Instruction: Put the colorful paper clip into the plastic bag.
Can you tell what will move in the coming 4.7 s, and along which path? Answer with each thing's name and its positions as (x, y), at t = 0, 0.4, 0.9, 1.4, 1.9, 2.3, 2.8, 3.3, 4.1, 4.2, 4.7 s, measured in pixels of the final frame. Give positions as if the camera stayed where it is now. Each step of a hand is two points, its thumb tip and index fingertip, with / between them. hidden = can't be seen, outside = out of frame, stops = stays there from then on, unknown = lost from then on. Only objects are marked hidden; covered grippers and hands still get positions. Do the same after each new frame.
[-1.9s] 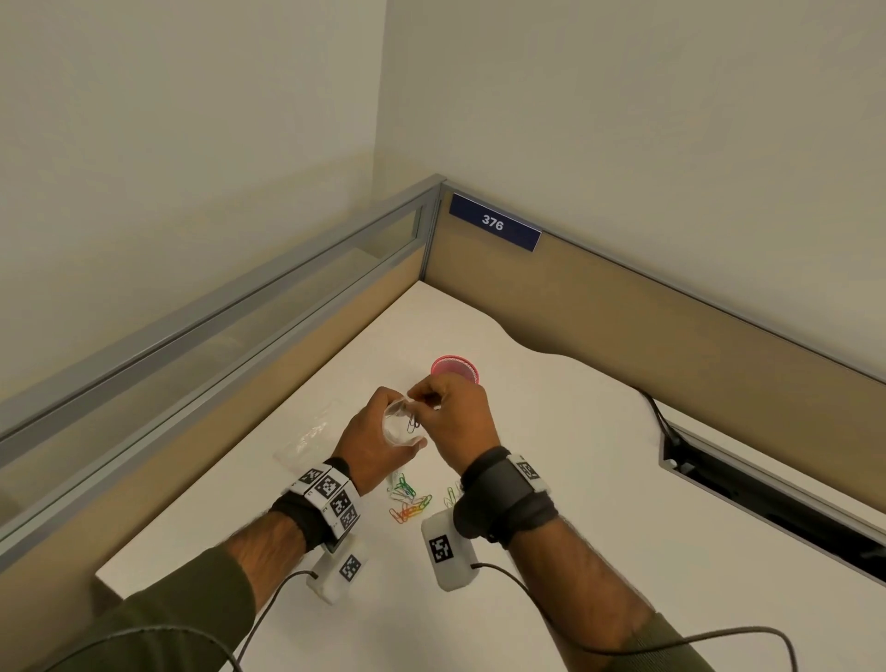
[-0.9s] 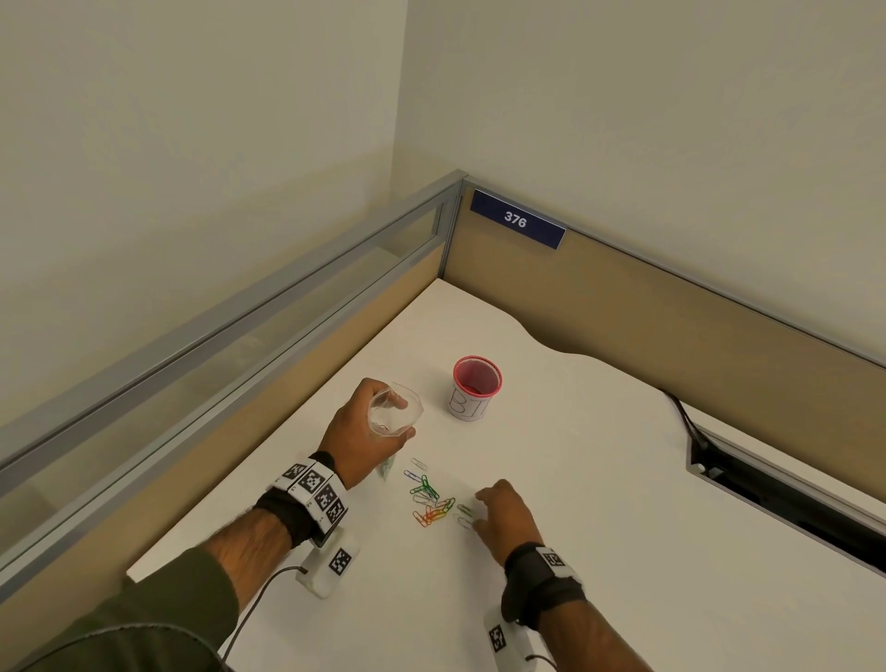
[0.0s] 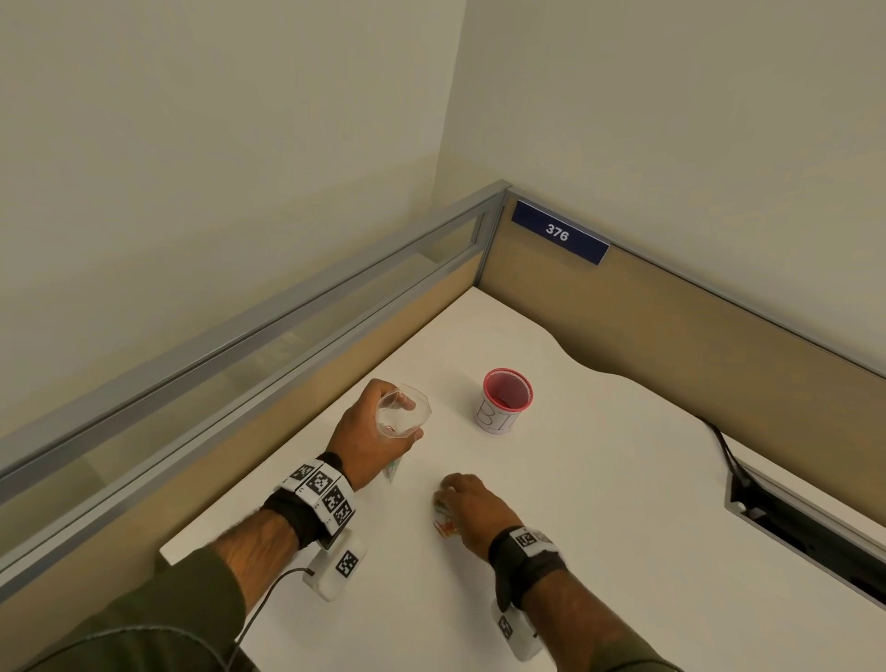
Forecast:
clear plastic zip bag: (400, 420) (407, 429) (413, 428) (431, 431) (452, 438) (436, 435) (425, 427) (424, 424) (431, 431) stops
bunch of colorful paper clips: (443, 518) (451, 529) (448, 534) (460, 540) (460, 540) (460, 540) (451, 538) (488, 543) (485, 538) (482, 528) (509, 494)
left hand: (419, 433)/(402, 403) (427, 442)/(410, 410) (430, 441)/(414, 410) (449, 446)/(434, 415) (474, 453)/(460, 418) (454, 450)/(441, 416) (444, 441)/(428, 408) (443, 438)/(426, 406) (448, 445)/(432, 412) stops
right hand: (456, 529)/(439, 494) (470, 558)/(452, 512) (467, 516)/(466, 511) (504, 453)/(501, 448) (472, 421)/(465, 413) (523, 467)/(511, 459) (456, 520)/(446, 502) (490, 532)/(481, 528) (490, 549)/(481, 535) (493, 535)/(484, 533) (510, 499)/(509, 500)

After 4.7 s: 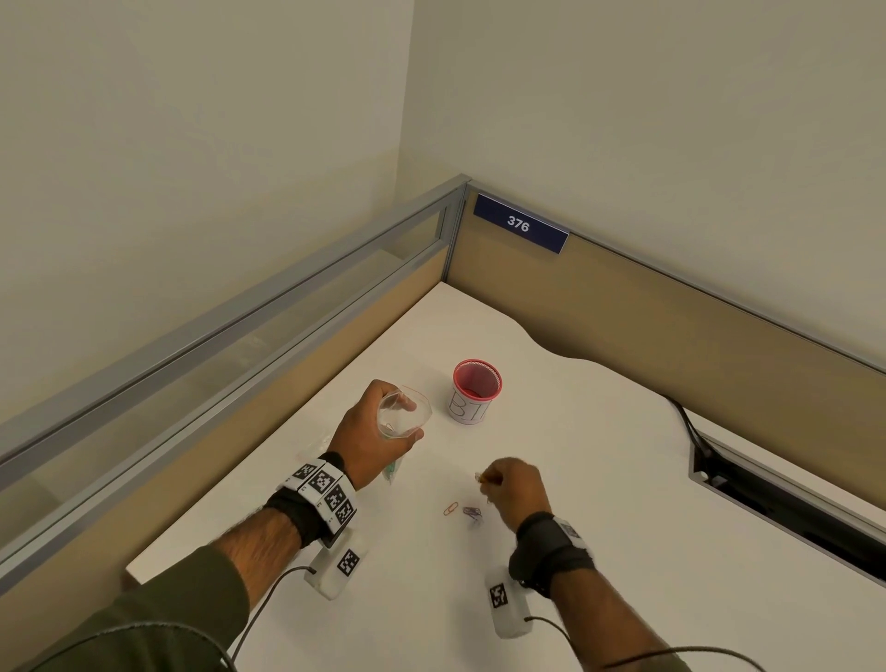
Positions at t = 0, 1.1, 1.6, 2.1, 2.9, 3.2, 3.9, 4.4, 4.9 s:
clear plastic zip bag: (401, 420) (411, 427) (409, 423) (402, 418) (403, 419) (408, 420) (424, 426) (419, 427) (413, 423)
left hand: (419, 433)/(402, 402) (430, 438)/(415, 407) (427, 435)/(409, 404) (421, 429)/(404, 400) (422, 431)/(405, 400) (425, 433)/(408, 402) (450, 437)/(435, 404) (438, 439)/(423, 408) (430, 434)/(415, 403)
right hand: (483, 484)/(483, 485) (484, 476)/(483, 465) (465, 503)/(458, 494) (480, 524)/(453, 511) (462, 514)/(462, 513) (472, 510)/(477, 513) (435, 410)/(433, 403) (492, 478)/(492, 476) (470, 522)/(476, 510)

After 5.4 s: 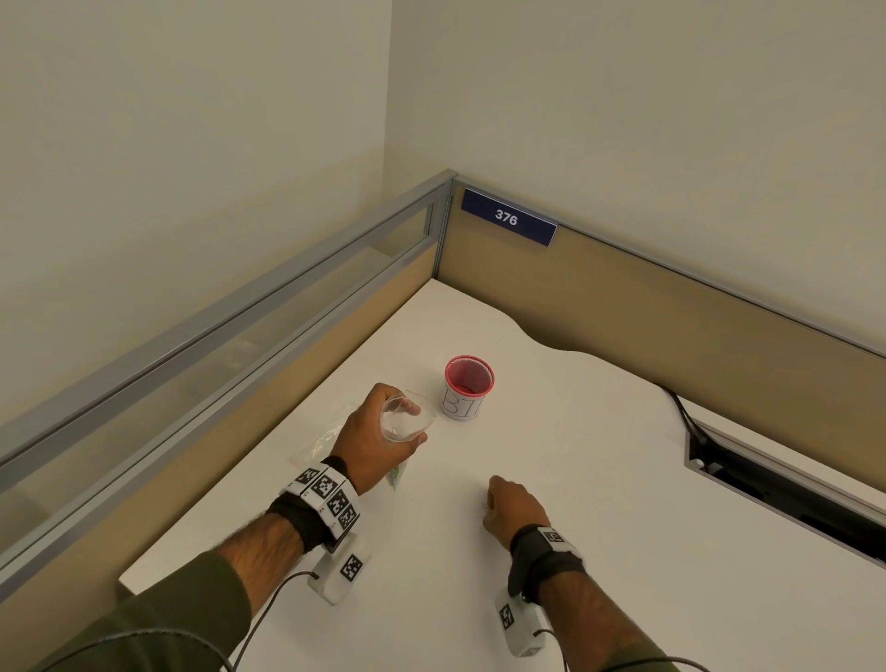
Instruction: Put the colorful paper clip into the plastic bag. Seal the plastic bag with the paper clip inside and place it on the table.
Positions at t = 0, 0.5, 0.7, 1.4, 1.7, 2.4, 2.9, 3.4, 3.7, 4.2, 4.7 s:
clear plastic zip bag: (404, 425) (417, 434) (416, 434) (412, 439) (436, 443) (428, 437) (430, 423) (437, 421) (441, 429) (449, 446) (446, 449)
bunch of colorful paper clips: hidden hidden hidden (415, 480) (442, 463) (420, 460) (420, 444) (433, 438) (444, 446) (449, 462) (446, 462)
single paper clip: (457, 472) (449, 408) (429, 419) hidden hidden hidden hidden hidden hidden hidden hidden
left hand: (422, 436)/(405, 406) (436, 446)/(421, 412) (441, 444)/(424, 409) (439, 449)/(415, 392) (418, 439)/(413, 424) (418, 425)/(407, 417) (418, 398)/(424, 398) (415, 403)/(421, 400) (427, 412)/(422, 377) (458, 414)/(456, 406) (455, 420)/(452, 416)
right hand: (494, 511)/(491, 506) (454, 406)/(453, 400) (432, 409)/(430, 400) (436, 429)/(428, 430) (454, 426)/(447, 425) (474, 417)/(475, 401) (479, 408)/(476, 407) (482, 407)/(479, 406) (483, 408)/(482, 411) (469, 414)/(466, 415) (465, 418)/(465, 420)

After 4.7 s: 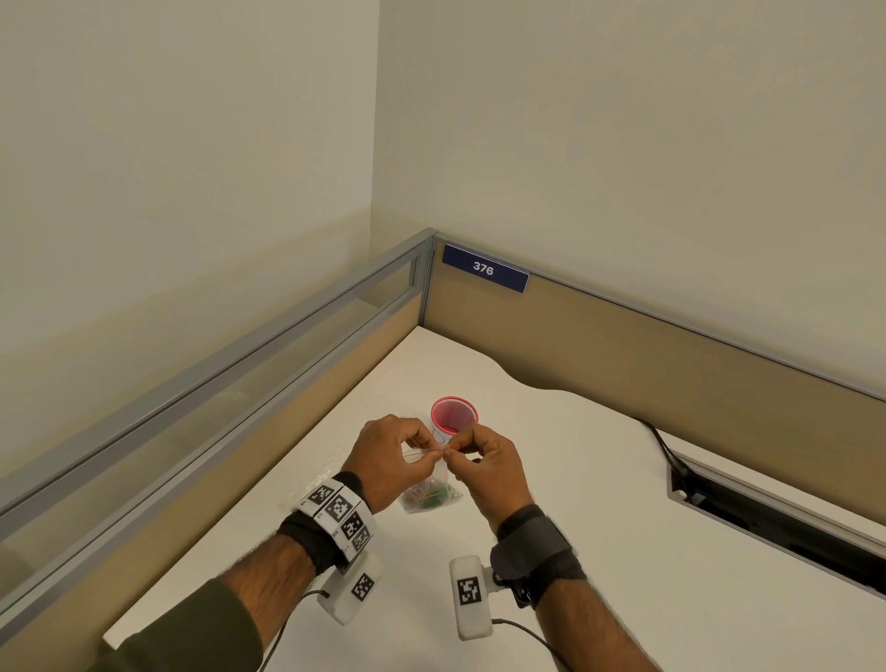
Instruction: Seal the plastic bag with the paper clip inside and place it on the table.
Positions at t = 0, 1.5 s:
left hand: (438, 454)/(435, 450) (390, 433)/(392, 442)

